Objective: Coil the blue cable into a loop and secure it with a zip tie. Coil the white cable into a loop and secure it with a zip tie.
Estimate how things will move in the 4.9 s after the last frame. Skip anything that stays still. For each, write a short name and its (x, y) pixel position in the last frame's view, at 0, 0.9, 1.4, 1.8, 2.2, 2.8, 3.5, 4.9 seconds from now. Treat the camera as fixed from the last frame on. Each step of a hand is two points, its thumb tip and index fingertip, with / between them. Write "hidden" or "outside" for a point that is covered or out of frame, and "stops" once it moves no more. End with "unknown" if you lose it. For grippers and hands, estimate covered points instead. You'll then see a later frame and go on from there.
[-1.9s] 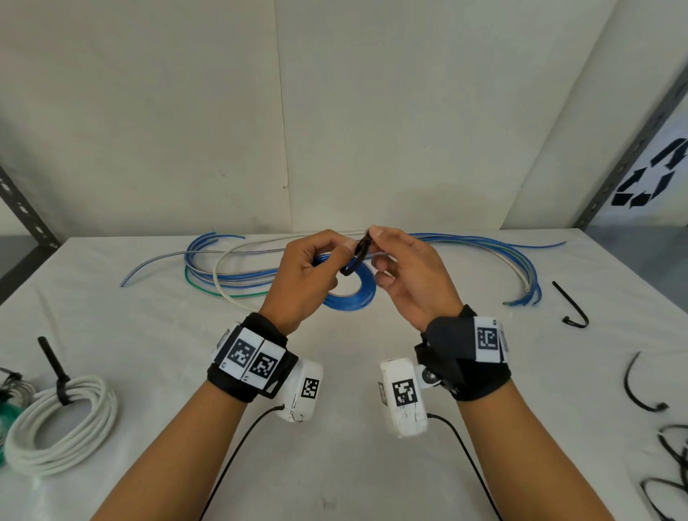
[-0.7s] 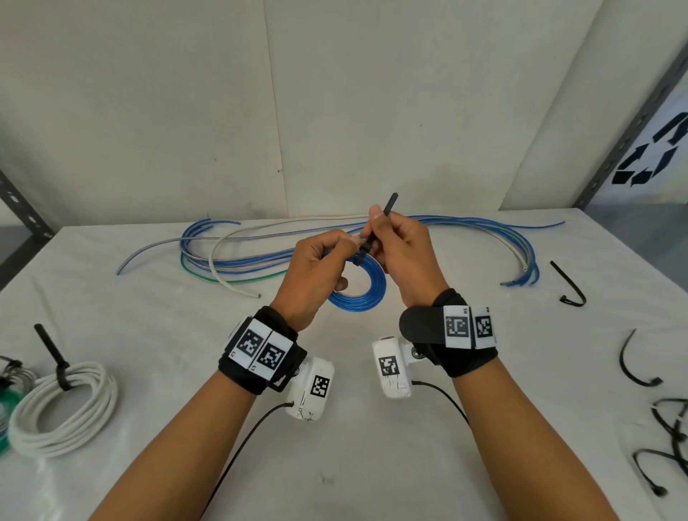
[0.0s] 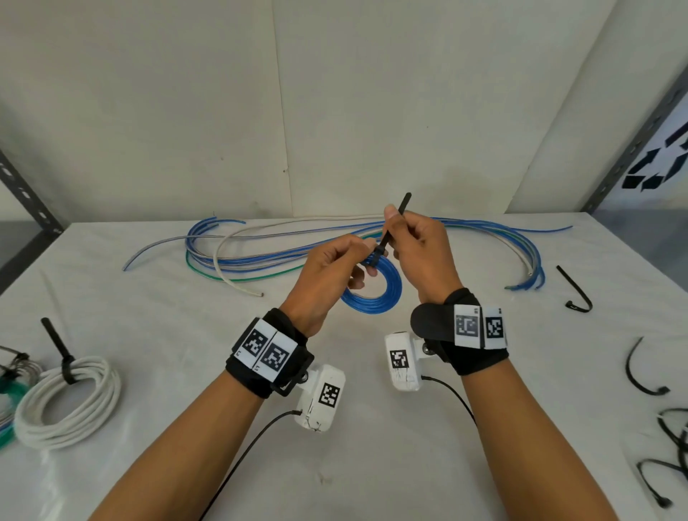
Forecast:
blue cable coil: (373, 287) (386, 287) (329, 258) (329, 236) (308, 251) (227, 262) (52, 344) (79, 438)
black zip tie: (388, 231) (405, 216) (325, 212) (336, 203) (319, 212) (258, 214) (140, 249) (129, 350)
white cable: (285, 221) (285, 221) (285, 221) (285, 221) (285, 221) (285, 221) (285, 221) (273, 230)
left hand: (367, 243)/(382, 258) (391, 247)/(391, 259) (324, 211)/(329, 228) (319, 237)/(322, 235) (297, 245)/(301, 245) (224, 244)/(208, 239) (120, 296)/(132, 293) (239, 272)/(210, 256)
right hand: (389, 209)/(386, 241) (399, 202)/(394, 235) (354, 242)/(347, 246) (368, 227)/(361, 224) (352, 239)/(339, 245) (280, 236)/(281, 238) (176, 294)/(189, 286) (291, 298)/(301, 299)

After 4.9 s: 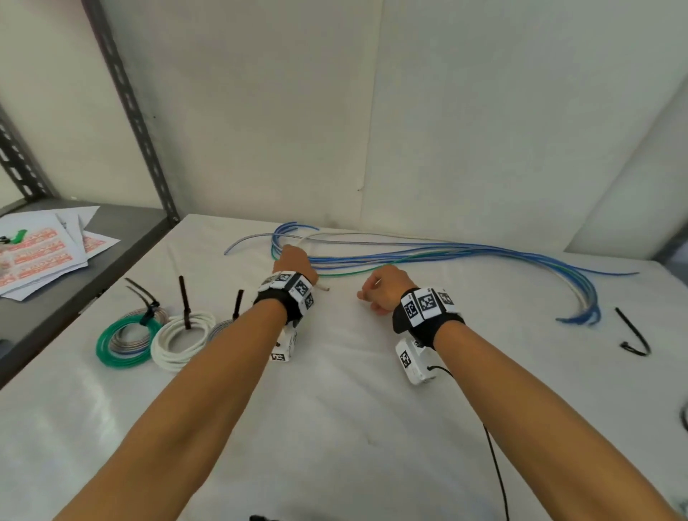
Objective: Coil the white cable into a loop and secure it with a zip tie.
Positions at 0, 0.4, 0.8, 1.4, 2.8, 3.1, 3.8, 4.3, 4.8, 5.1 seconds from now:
white cable: (355, 234) (376, 203) (442, 204) (500, 59) (364, 182) (396, 196) (384, 257) (379, 251) (353, 255) (365, 253)
left hand: (315, 267)/(294, 252) (346, 237)/(350, 240) (438, 203)/(420, 248) (409, 177)/(399, 197) (330, 194)/(337, 205) (369, 208)/(364, 210) (370, 211)/(388, 234) (353, 197)/(354, 207) (324, 203)/(331, 206) (340, 195)/(341, 217)
right hand: (356, 295)/(365, 297) (378, 257)/(411, 233) (417, 229)/(413, 221) (511, 190)/(498, 181) (410, 213)/(397, 219) (424, 210)/(415, 217) (409, 230)/(388, 237) (399, 269)/(398, 293) (379, 299)/(386, 325) (416, 267)/(440, 293)

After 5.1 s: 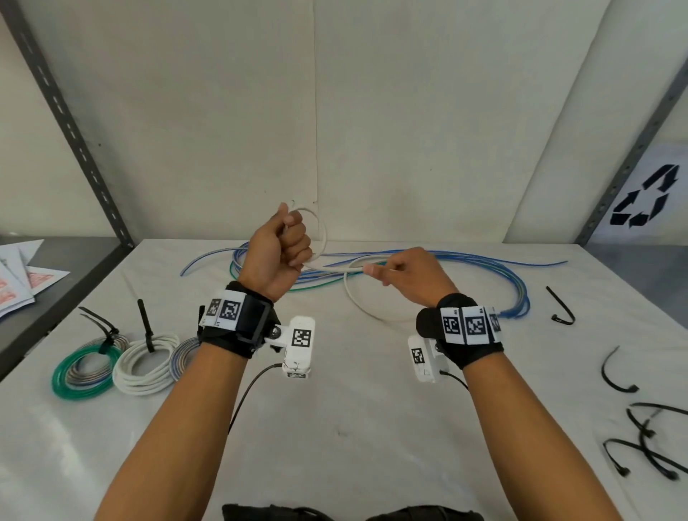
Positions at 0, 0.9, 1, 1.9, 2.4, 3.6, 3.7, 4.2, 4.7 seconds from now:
white cable: (318, 258) (342, 230) (324, 227) (288, 238) (334, 226) (351, 258) (352, 262) (352, 255) (349, 275)
left hand: (288, 207)/(290, 226) (335, 221)/(362, 239) (307, 211)/(340, 213) (252, 195)/(255, 208) (329, 228)/(344, 243) (342, 223)/(343, 251) (347, 226)/(351, 256) (347, 213)/(362, 252) (338, 216)/(353, 270)
right hand: (365, 266)/(389, 288) (345, 236)/(337, 234) (329, 242)/(316, 232) (389, 227)/(393, 249) (347, 225)/(335, 233) (384, 244)/(398, 260) (385, 237)/(392, 256) (355, 230)/(340, 228) (350, 246)/(337, 227)

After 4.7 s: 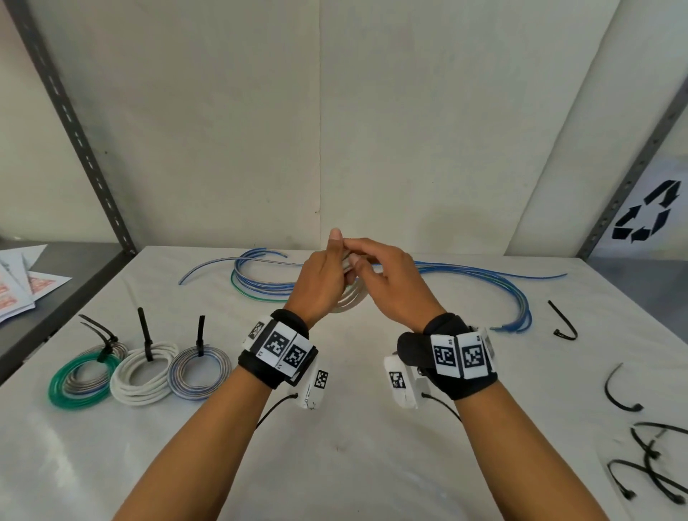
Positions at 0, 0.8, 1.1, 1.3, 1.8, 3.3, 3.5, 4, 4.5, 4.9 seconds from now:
white cable: (350, 288) (348, 285) (386, 287) (434, 317) (465, 350) (369, 305) (374, 302) (377, 304) (380, 299) (385, 301)
black zip tie: (611, 394) (611, 394) (611, 394) hidden hidden (381, 278) (384, 280) (389, 288) (397, 285) (400, 282)
left hand: (340, 229)/(354, 283) (326, 251)/(338, 255) (367, 249)/(375, 251) (430, 274)/(429, 282) (468, 302)/(467, 309) (357, 265)/(365, 274) (363, 264)/(368, 276) (368, 269)/(374, 279) (375, 266)/(380, 275) (378, 266)/(385, 276)
right hand: (352, 259)/(339, 240) (354, 254)/(352, 250) (397, 257)/(395, 264) (475, 276)/(482, 294) (588, 379)/(609, 369) (380, 281)/(382, 286) (384, 277)/(384, 286) (386, 286)/(386, 291) (395, 276)/(391, 284) (400, 262)/(402, 262)

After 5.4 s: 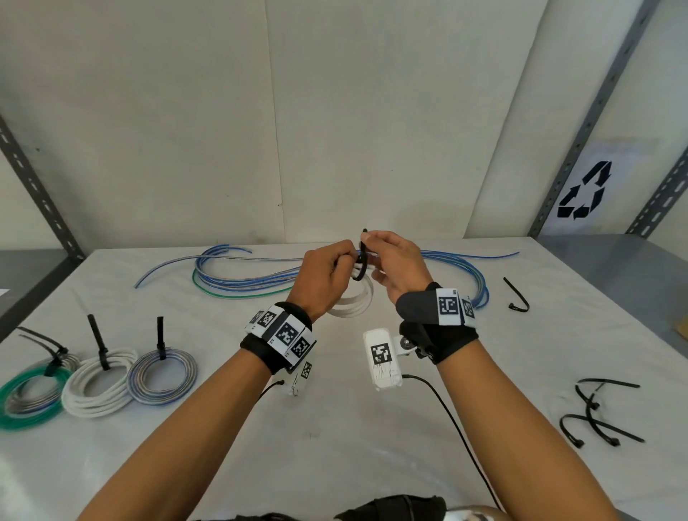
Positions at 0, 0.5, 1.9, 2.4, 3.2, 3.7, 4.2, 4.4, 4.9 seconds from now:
white cable: (350, 293) (344, 297) (356, 319) (353, 300) (340, 270) (334, 278) (335, 285) (337, 286) (326, 300)
black zip tie: (362, 258) (358, 243) (382, 267) (359, 257) (345, 239) (342, 247) (336, 253) (336, 256) (333, 270)
left hand: (344, 255)/(351, 269) (353, 246)/(350, 276) (374, 276)/(377, 295) (358, 254)/(363, 280) (312, 236)/(329, 253) (302, 241)/(318, 249) (303, 243)/(318, 251) (308, 246)/(324, 254) (318, 260)/(325, 268)
right hand: (365, 238)/(363, 238) (359, 240)/(357, 242) (394, 254)/(389, 255) (384, 237)/(373, 249) (365, 239)/(360, 240) (337, 264)/(344, 243) (335, 262)/(338, 248) (343, 253)/(342, 244) (345, 265)/(341, 267)

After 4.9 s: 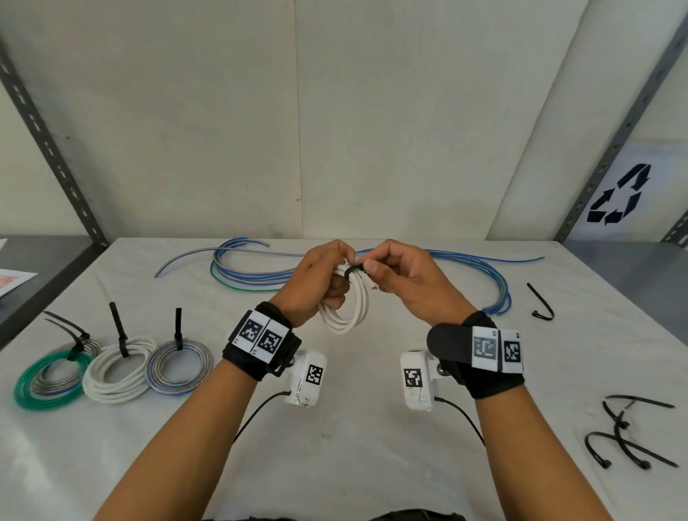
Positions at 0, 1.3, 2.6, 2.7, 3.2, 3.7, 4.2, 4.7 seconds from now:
white cable: (345, 300) (341, 293) (345, 266) (346, 263) (353, 268) (359, 272) (349, 269) (345, 252)
black zip tie: (354, 270) (360, 277) (361, 247) (361, 247) (365, 252) (372, 252) (361, 253) (356, 248)
left hand: (338, 258)/(346, 266) (327, 242)/(338, 245) (351, 251)/(352, 240) (353, 255)/(355, 241) (353, 261)/(355, 250) (353, 262)/(365, 250) (337, 260)/(347, 249) (336, 246)/(338, 237)
right hand: (367, 264)/(362, 266) (364, 267)/(348, 267) (361, 250)/(367, 262) (363, 251)/(365, 261) (367, 257)/(368, 266) (374, 257)/(376, 264) (361, 256)/(366, 265) (369, 244)/(372, 245)

